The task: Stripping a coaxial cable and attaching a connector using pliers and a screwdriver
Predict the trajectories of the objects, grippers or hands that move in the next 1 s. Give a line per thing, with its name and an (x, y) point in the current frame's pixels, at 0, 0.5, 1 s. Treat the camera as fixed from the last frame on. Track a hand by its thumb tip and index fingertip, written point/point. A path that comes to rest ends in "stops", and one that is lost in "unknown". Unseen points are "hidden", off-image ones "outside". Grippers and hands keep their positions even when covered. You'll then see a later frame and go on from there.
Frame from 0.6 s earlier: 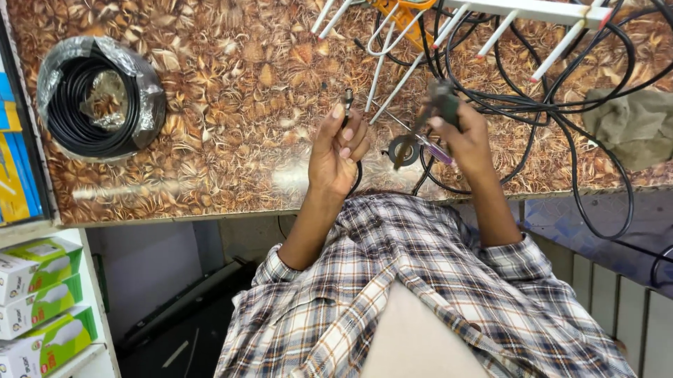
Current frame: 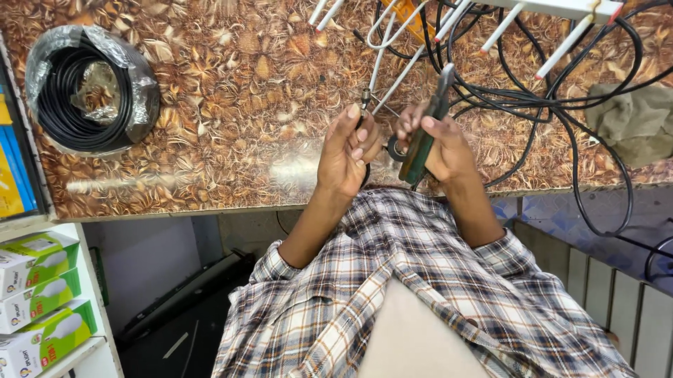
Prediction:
green-handled pliers: (430, 124) (417, 122) (412, 133)
black coaxial cable with metal connector: (364, 102) (376, 108) (381, 113)
left hand: (353, 113)/(359, 117) (365, 114)/(368, 115) (370, 120)/(369, 119)
right hand: (426, 117)/(414, 121) (423, 127)/(418, 100) (420, 136)/(404, 98)

